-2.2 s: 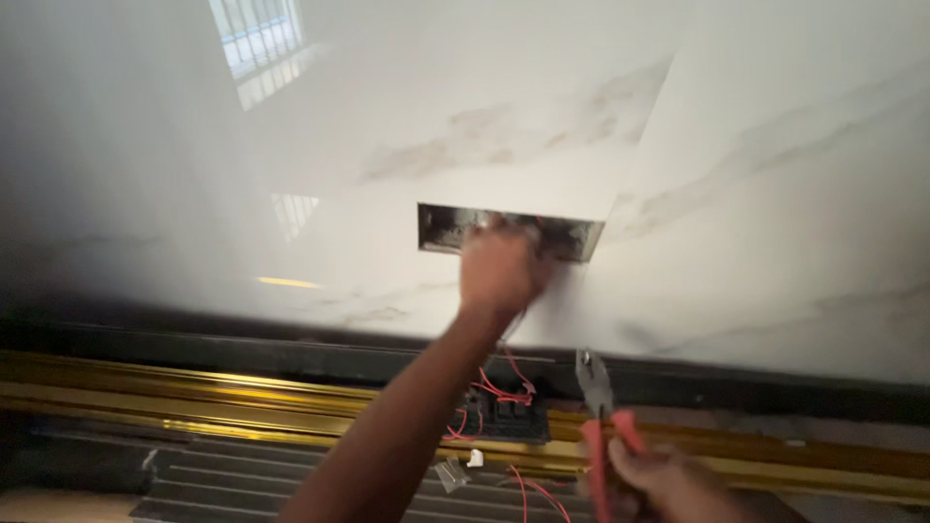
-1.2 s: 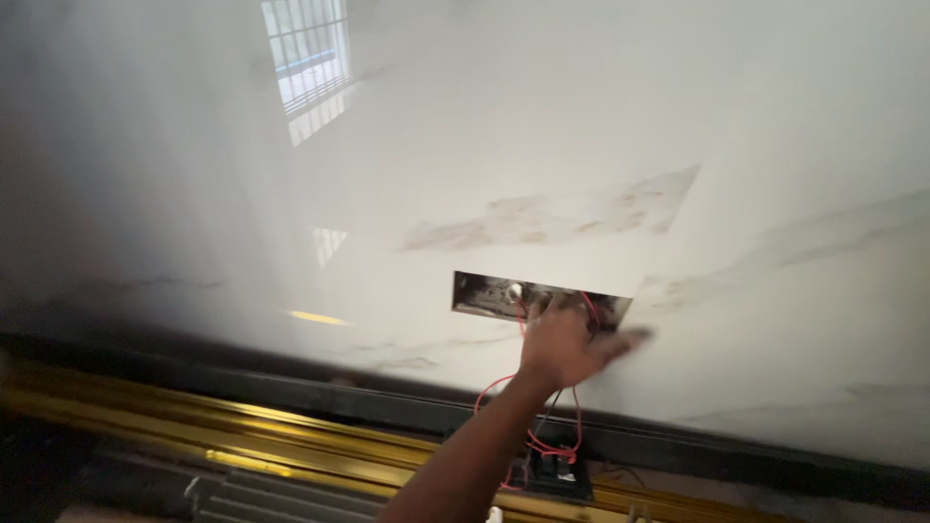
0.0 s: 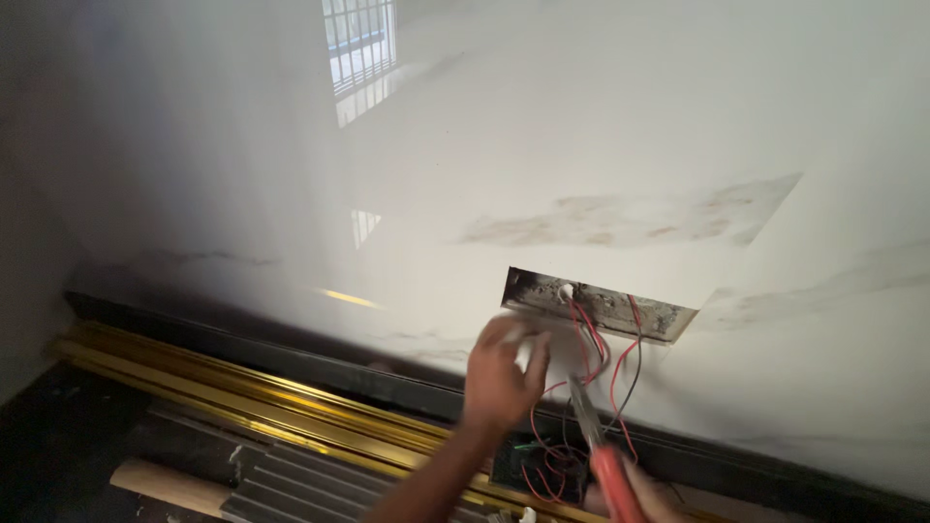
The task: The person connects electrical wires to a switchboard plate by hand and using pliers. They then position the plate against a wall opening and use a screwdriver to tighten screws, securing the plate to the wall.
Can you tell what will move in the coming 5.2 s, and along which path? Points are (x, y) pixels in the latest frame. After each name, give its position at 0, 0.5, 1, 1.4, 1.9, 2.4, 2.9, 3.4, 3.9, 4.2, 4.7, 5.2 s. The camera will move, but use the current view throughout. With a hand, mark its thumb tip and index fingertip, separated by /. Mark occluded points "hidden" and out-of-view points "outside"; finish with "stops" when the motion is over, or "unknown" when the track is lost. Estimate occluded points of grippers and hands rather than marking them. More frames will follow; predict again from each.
red-handled pliers: (599, 443) (557, 382) (527, 295) (522, 280) (546, 291) (570, 298) (530, 277) (604, 312) (609, 309) (628, 336) (549, 301) (588, 361)
left hand: (549, 340)/(540, 341) (549, 327)/(574, 362) (513, 344)/(506, 311) (499, 362)/(496, 350) (515, 350)/(505, 294) (537, 353)/(514, 301) (539, 350)/(517, 295) (557, 348)/(543, 332) (563, 327)/(562, 290) (537, 367)/(527, 365) (508, 391)/(491, 398) (502, 371)/(497, 370)
right hand: (580, 473)/(602, 420) (543, 444)/(560, 408) (498, 388)/(536, 404) (495, 349)/(518, 366) (595, 351)/(608, 358) (627, 357)/(646, 365) (543, 358)/(564, 387) (686, 360)/(699, 370) (688, 335)/(697, 344) (729, 375)/(732, 377) (616, 314)/(627, 323) (675, 369)/(686, 387)

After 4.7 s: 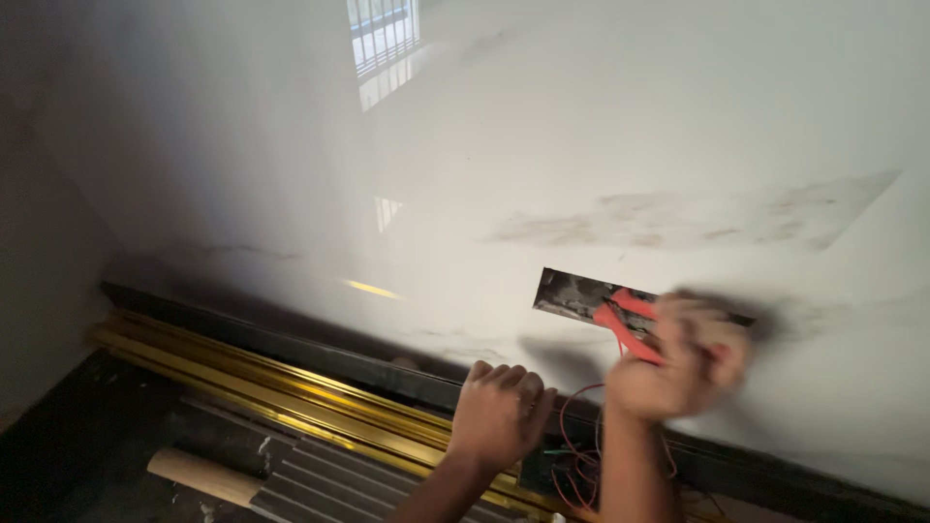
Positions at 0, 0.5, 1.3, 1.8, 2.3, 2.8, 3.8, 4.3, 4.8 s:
red-handled pliers: (622, 312) (662, 381) outside outside outside stops
black switchboard plate with white sockets: (574, 477) (574, 477) (574, 477) (574, 477) outside (499, 498) (544, 495) stops
bunch of red and black connection wires: (593, 407) (593, 407) (665, 386) (664, 390) (637, 414) (599, 406) (614, 402) stops
left hand: (550, 392)/(531, 399) (542, 370)/(536, 368) (662, 409)/(625, 365) (673, 405)/(643, 392) (647, 436)/(653, 443) (597, 455)/(589, 446) outside outside outside
right hand: (678, 318)/(691, 328) (748, 381)/(759, 401) outside outside (742, 471)/(732, 463) outside outside outside outside

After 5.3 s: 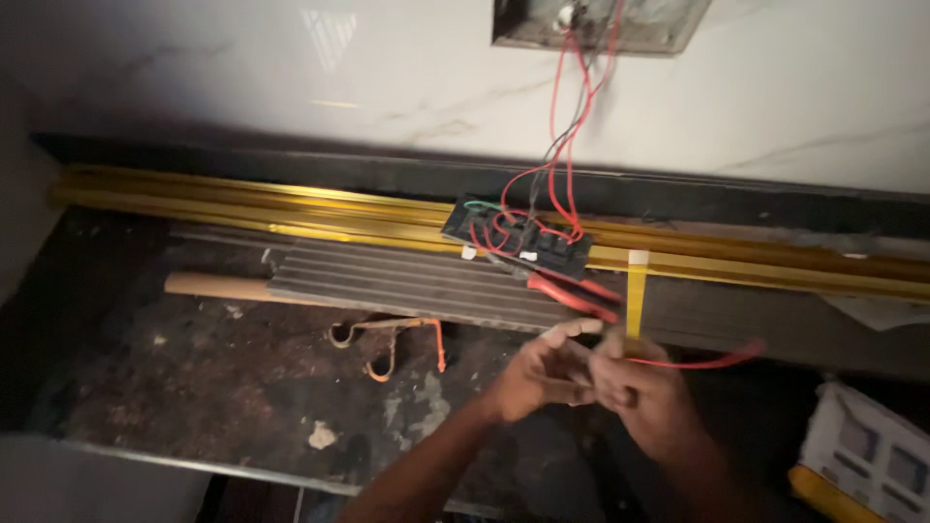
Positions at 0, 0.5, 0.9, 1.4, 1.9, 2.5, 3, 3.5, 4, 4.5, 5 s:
red-handled pliers: (559, 288) (559, 288) (559, 288) (559, 288) (567, 293) (561, 329) (549, 318) stops
black switchboard plate with white sockets: (517, 238) (517, 238) (535, 247) (593, 188) (601, 218) (565, 237) (550, 223) stops
yellow screwdriver: (635, 312) (662, 336) (607, 238) (717, 178) (719, 204) (660, 259) (546, 249) (556, 250) (634, 234) (620, 234) (623, 233)
loose red and black wire offcuts: (676, 363) (485, 355) stops
small clear plastic screw packet: hidden hidden hidden hidden hidden (522, 269) (524, 266) (527, 264) (582, 242) (570, 237) (572, 243)
left hand: (585, 389)/(593, 344) (465, 303)/(452, 305) (483, 218)/(451, 225) (499, 153)/(504, 154) (573, 344)/(572, 282) (556, 326)/(566, 296) (492, 266)/(504, 250) (534, 270)/(534, 266) (568, 238)/(575, 243) (562, 232)/(563, 235) (570, 228)/(570, 241)
right hand: (605, 359)/(617, 366) (659, 353)/(661, 349) (579, 264)/(609, 234) (682, 174)/(685, 214) (688, 201)/(684, 227) (619, 267)/(634, 278) (525, 274)/(541, 258) (542, 270)/(545, 267) (591, 245)/(593, 236) (588, 233)/(583, 243) (585, 241)/(582, 236)

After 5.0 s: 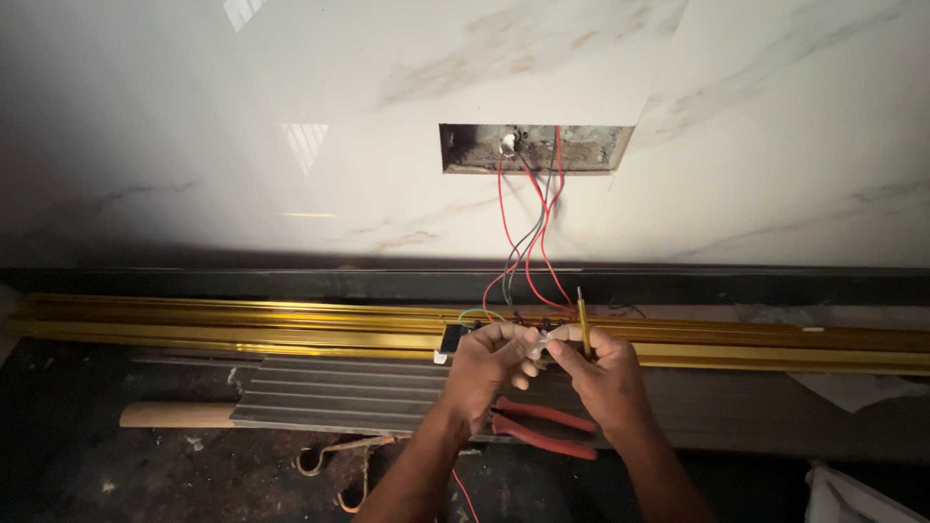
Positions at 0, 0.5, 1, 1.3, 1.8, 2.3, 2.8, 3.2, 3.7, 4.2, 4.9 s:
black switchboard plate with white sockets: (514, 340) (514, 340) (514, 340) (514, 340) (514, 340) (514, 340) (514, 340) (514, 340) (514, 340) (545, 329) (547, 208)
bunch of red and black connection wires: (535, 228) (535, 228) (535, 228) (535, 228) (535, 228) (535, 228) (527, 243) (532, 232) (546, 231) (557, 201) (537, 152)
yellow screwdriver: (586, 334) (579, 330) (562, 335) (578, 338) (570, 351) (588, 353) (563, 383) (578, 373) (642, 279) (588, 149) (624, 170)
small clear plastic screw packet: (538, 349) (534, 345) (536, 362) (525, 356) (524, 361) (438, 343) (428, 325) stops
left hand: (534, 334)/(536, 345) (538, 342)/(539, 351) (531, 350)/(538, 364) (518, 352)/(526, 363) (518, 344)/(522, 358) (451, 340)/(435, 331) (530, 279)/(487, 264) (557, 263)/(511, 246) (574, 258)/(579, 270) (546, 265)/(556, 273) (500, 142)/(512, 132)
right hand: (550, 345)/(546, 338) (553, 343)/(547, 346) (547, 346)/(544, 350) (545, 352)/(548, 342) (538, 363)/(537, 357) (560, 369)/(559, 362) (556, 402)/(553, 392) (573, 400)/(569, 385) (605, 285)/(604, 297) (557, 186)/(559, 184) (598, 173)/(598, 137)

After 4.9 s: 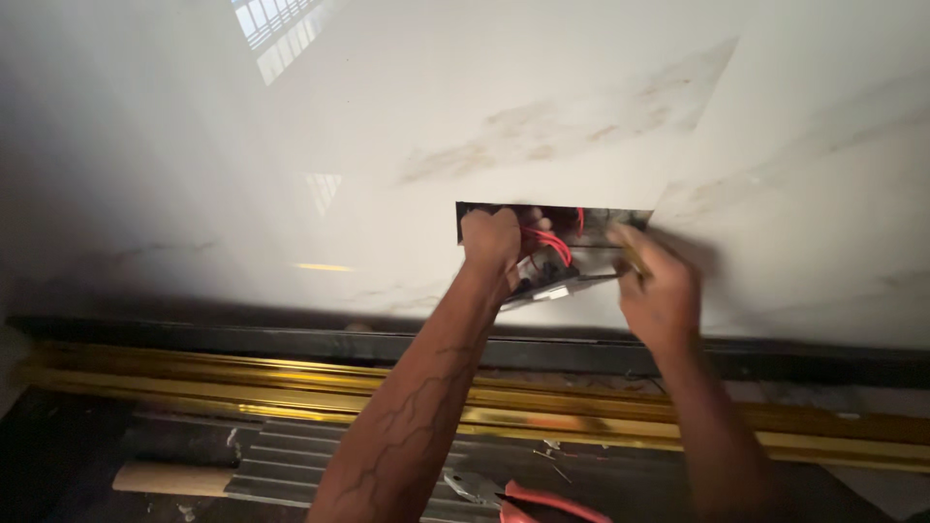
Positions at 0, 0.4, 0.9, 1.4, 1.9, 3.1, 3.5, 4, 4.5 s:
black switchboard plate with white sockets: (557, 286) (566, 278) (569, 258) (592, 246) (591, 255) (581, 252) (595, 258) (582, 253) (567, 234)
bunch of red and black connection wires: (549, 241) (570, 232) (593, 211) (593, 211) (593, 211) (545, 219) (543, 205) (575, 214) hidden
yellow screwdriver: (632, 259) (643, 273) (695, 259) (720, 266) (680, 281) (526, 312) (524, 320) (523, 313) (493, 269)
left hand: (514, 217)/(526, 209) (521, 212)/(538, 203) (487, 231)/(474, 255) (543, 269)/(531, 258) (542, 247)/(507, 286) (486, 213)/(506, 231) (583, 254)/(563, 267) (553, 201)/(551, 247) (494, 272)/(498, 192)
right hand: (607, 258)/(608, 226) (605, 273)/(619, 264) (637, 259)/(651, 264) (660, 240)/(684, 239) (630, 240)/(631, 259) (540, 278)/(520, 242) (532, 288)/(529, 270) (533, 275)/(515, 247) (516, 251)/(503, 211)

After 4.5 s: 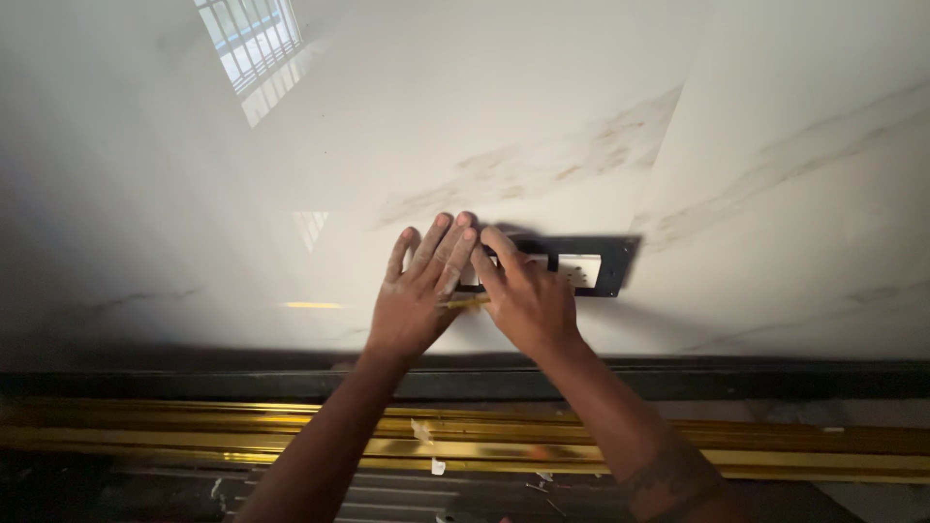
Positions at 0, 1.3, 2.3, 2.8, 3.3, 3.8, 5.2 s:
yellow screwdriver: (472, 302) (649, 264) (644, 367) (668, 306) (657, 309) (665, 283) (677, 258)
left hand: (474, 304)/(472, 228) (569, 290)/(568, 233) (572, 293)/(577, 239) (576, 292)/(575, 231) (585, 294)/(570, 235) (576, 286)/(568, 253) (584, 278)/(605, 248)
right hand: (494, 282)/(479, 245) (584, 286)/(634, 270) (591, 376)/(594, 373) (618, 294)/(626, 284) (622, 286)/(627, 279) (609, 279)/(627, 271) (611, 259)/(617, 265)

